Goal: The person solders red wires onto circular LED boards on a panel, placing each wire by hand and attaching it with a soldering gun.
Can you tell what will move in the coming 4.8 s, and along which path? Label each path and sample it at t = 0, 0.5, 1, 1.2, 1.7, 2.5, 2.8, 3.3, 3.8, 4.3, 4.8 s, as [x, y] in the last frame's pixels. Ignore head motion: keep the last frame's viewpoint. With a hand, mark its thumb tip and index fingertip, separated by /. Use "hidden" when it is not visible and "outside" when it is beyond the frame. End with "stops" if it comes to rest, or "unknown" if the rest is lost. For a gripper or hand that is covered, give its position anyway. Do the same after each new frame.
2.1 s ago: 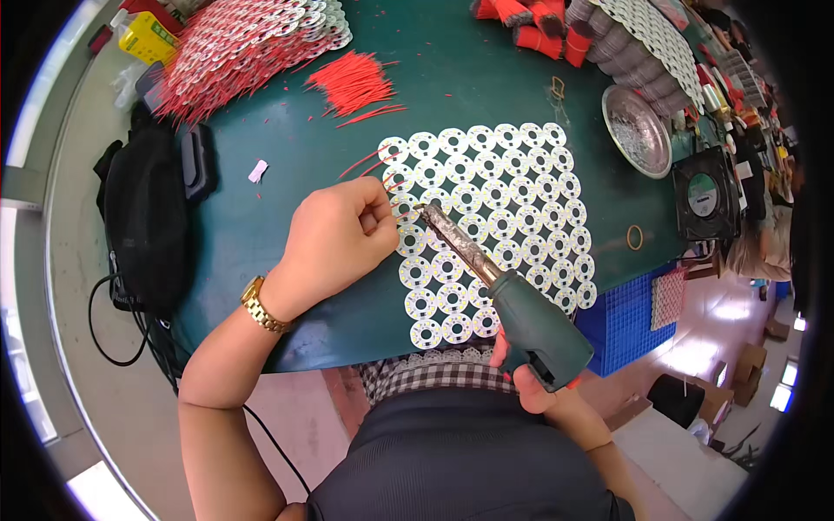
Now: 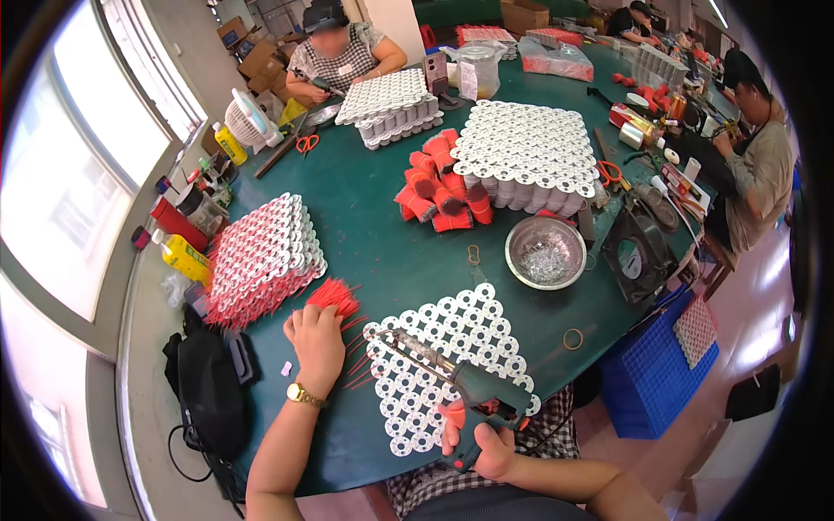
dark green soldering gun: [464, 378] [475, 380] [473, 383] [484, 382] [484, 409] [501, 403] [489, 405] [477, 425] [474, 426] [485, 424] [509, 427]
small bunch of red wires: hidden [322, 323] [351, 354] [364, 362] [367, 370] [366, 367] [374, 398] stops
left hand: [338, 318]/[335, 311] [330, 321]/[327, 320] [354, 356]/[350, 356] [364, 364]/[360, 365] [369, 373]/[364, 376] [364, 369]/[362, 373] [375, 400]/[371, 402] stops
right hand: [479, 426]/[449, 407] [492, 425]/[458, 405] [494, 434]/[464, 411] [502, 442]/[473, 409] [488, 464]/[474, 428] [502, 457]/[485, 419] [496, 458]/[476, 417] [484, 484]/[482, 449] [479, 478]/[486, 463] [483, 483]/[488, 454] [505, 494]/[504, 445]

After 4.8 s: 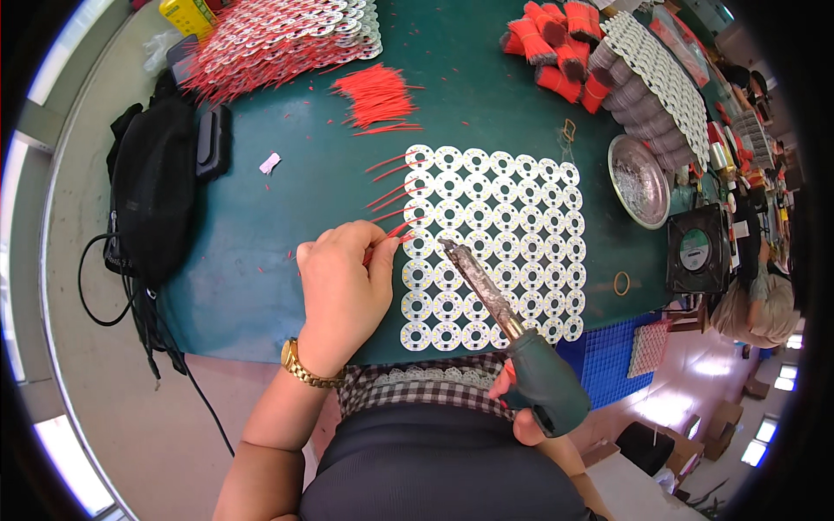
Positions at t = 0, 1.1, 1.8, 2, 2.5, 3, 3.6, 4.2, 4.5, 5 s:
dark green soldering gun: [525, 346] [505, 327] [526, 344] [516, 337] [510, 339] [548, 342] [511, 357] [495, 356] [539, 346] [536, 356]
small bunch of red wires: [386, 240] [391, 238] [400, 248] [400, 248] [403, 248] [394, 253] [388, 279] [388, 276] [389, 277] [401, 279]
left hand: [390, 243]/[382, 250] [390, 241]/[381, 248] [404, 251]/[395, 258] [403, 256]/[394, 260] [402, 254]/[396, 260] [403, 251]/[394, 258] [392, 279]/[382, 283] [392, 276]/[381, 282] [392, 277]/[382, 281] [394, 287]/[392, 282]
right hand: [495, 429]/[506, 364] [490, 400]/[489, 357] [504, 426]/[502, 362] [507, 414]/[503, 361] [488, 415]/[494, 373] [515, 416]/[514, 379] [496, 431]/[498, 390] [481, 425]/[489, 393] [515, 431]/[515, 367] [515, 438]/[515, 372]

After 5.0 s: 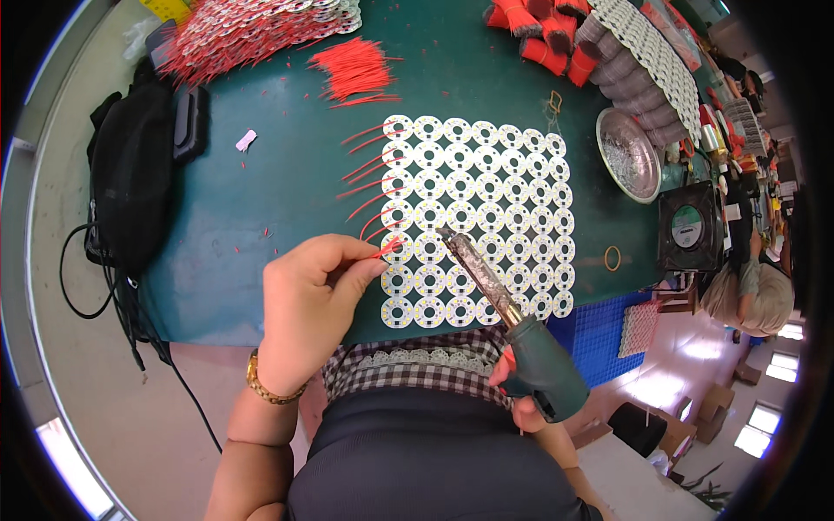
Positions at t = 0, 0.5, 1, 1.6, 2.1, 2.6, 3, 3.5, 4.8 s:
dark green soldering gun: [524, 333] [508, 343] [504, 341] [515, 338] [505, 337] [503, 341] [527, 336] [507, 354] [521, 363]
small bunch of red wires: [378, 254] [376, 255] [378, 254] [382, 252] [383, 250] [385, 249] [366, 261] [367, 272] [374, 274]
left hand: [371, 262]/[369, 257] [375, 259]/[367, 261] [380, 254]/[370, 262] [377, 257]/[370, 266] [383, 256]/[372, 266] [384, 255]/[373, 261] [362, 263]/[350, 263] [373, 274]/[361, 281] [375, 279]/[359, 284]
right hand: [506, 420]/[503, 350] [515, 422]/[494, 383] [492, 423]/[490, 380] [511, 420]/[496, 363] [496, 422]/[492, 380] [483, 419]/[493, 380] [506, 414]/[502, 361] [513, 434]/[492, 367] [493, 422]/[496, 382]

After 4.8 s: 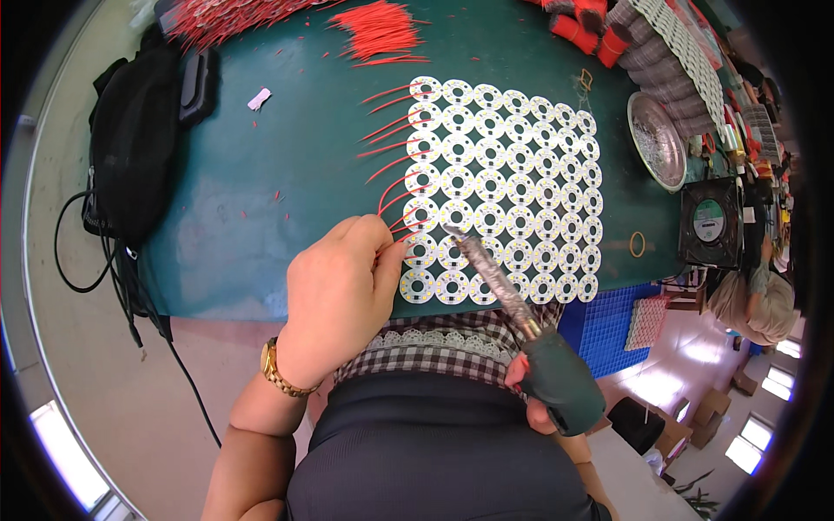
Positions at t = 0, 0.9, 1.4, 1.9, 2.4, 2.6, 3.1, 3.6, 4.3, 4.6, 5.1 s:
dark green soldering gun: [542, 346] [590, 233] [599, 189] [567, 317] [527, 325] [524, 325] [524, 325] [565, 325] [528, 342] [521, 343] [564, 346]
small bunch of red wires: [395, 244] [413, 209] [395, 245] [402, 210] [407, 214] [410, 214] [410, 212] [395, 222] [376, 266] [376, 264] [385, 261]
left hand: [395, 249]/[378, 254] [415, 215]/[399, 216] [398, 246]/[388, 252] [405, 213]/[392, 228] [405, 223]/[394, 235] [408, 222]/[398, 232] [407, 214]/[397, 234] [383, 225]/[381, 223] [389, 259]/[381, 260] [387, 255]/[380, 260] [390, 257]/[386, 262]
right hand: [511, 408]/[514, 366] [618, 307]/[550, 266] [625, 257]/[565, 220] [562, 393]/[528, 331] [529, 401]/[505, 361] [528, 401]/[509, 364] [519, 400]/[503, 356] [541, 407]/[532, 340] [529, 389]/[512, 381] [507, 418]/[508, 378] [531, 406]/[523, 375]

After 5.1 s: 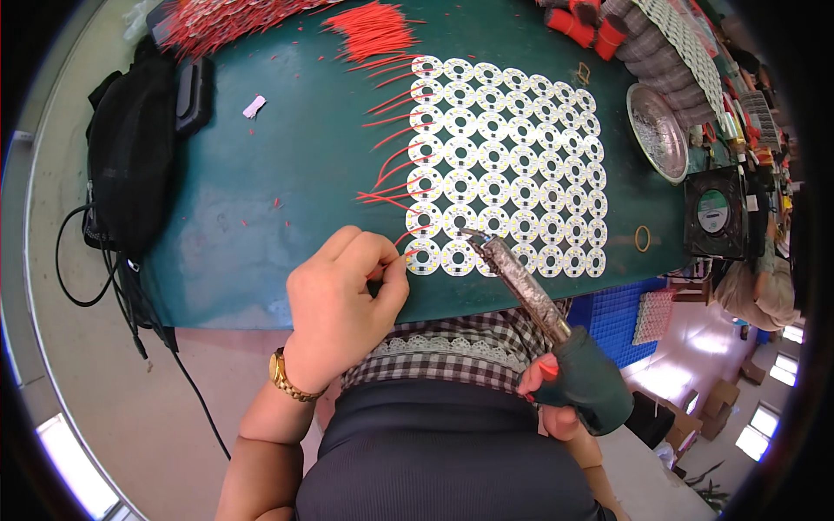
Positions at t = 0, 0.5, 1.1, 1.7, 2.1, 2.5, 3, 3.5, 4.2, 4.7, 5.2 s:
dark green soldering gun: [572, 345] [537, 345] [530, 344] [567, 345] [545, 352] [544, 358] [543, 358] [589, 306] [620, 203] [609, 198] [596, 203]
white panel of circular LED boards: [516, 163] [516, 163] [516, 163] [516, 163] [516, 163] [516, 163] [516, 163] [518, 161] [508, 189] stops
small bunch of red wires: [388, 264] [385, 271] [384, 274] [392, 278] [399, 286] [401, 283] [402, 282] hidden hidden hidden hidden
left hand: [393, 260]/[390, 266] [401, 256]/[390, 265] [402, 255]/[392, 265] [407, 269]/[397, 276] [404, 272]/[394, 283] [408, 272]/[395, 284] [413, 276]/[398, 283] [418, 279]/[396, 277] [441, 180]/[440, 146] [384, 70]/[375, 61] [361, 60]/[363, 51]
right hand: [540, 407]/[532, 376] [533, 431]/[517, 368] [513, 414]/[514, 375] [541, 393]/[535, 381] [561, 407]/[529, 380] [525, 442]/[530, 380] [519, 433]/[533, 379] [594, 378]/[549, 322] [646, 262]/[589, 230] [642, 251]/[580, 225] [595, 255]/[562, 221]

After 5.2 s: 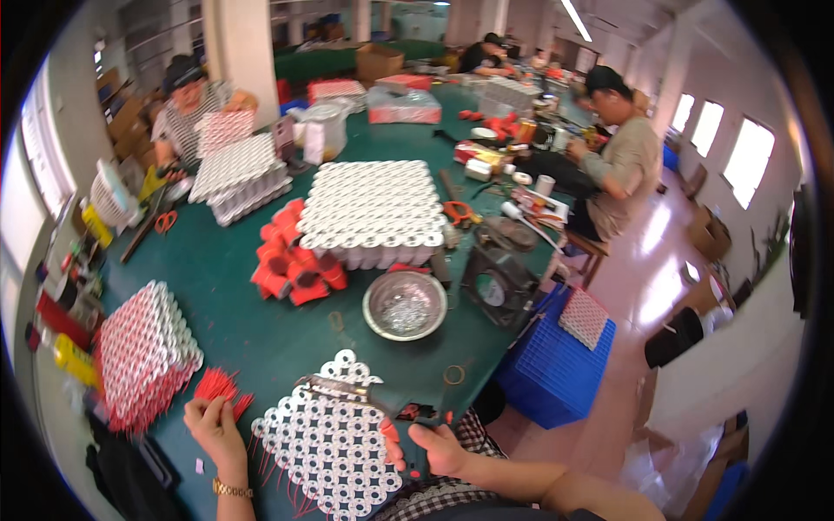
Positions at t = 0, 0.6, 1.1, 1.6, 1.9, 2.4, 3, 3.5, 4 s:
dark green soldering gun: [388, 401] [393, 403] [389, 406] [390, 406] [335, 374] [262, 346] [268, 361] [287, 366] [330, 330]
small bunch of red wires: [240, 408] [244, 408] [245, 412] [243, 413] [242, 414] [260, 418] [280, 429] [305, 435] [267, 415]
left hand: [225, 408]/[222, 402] [251, 409]/[245, 408] [245, 412]/[249, 407] [236, 414]/[244, 411] [230, 413]/[239, 414] [261, 421]/[272, 426] [290, 431]/[295, 433] [310, 449]/[308, 442] [266, 417]/[262, 415]
right hand: [410, 428]/[381, 426] [411, 420]/[378, 419] [409, 422]/[378, 426] [404, 429]/[379, 428] [346, 411]/[333, 406] [269, 405]/[266, 378] [281, 417]/[277, 391] [299, 427]/[291, 401] [351, 382]/[341, 361]

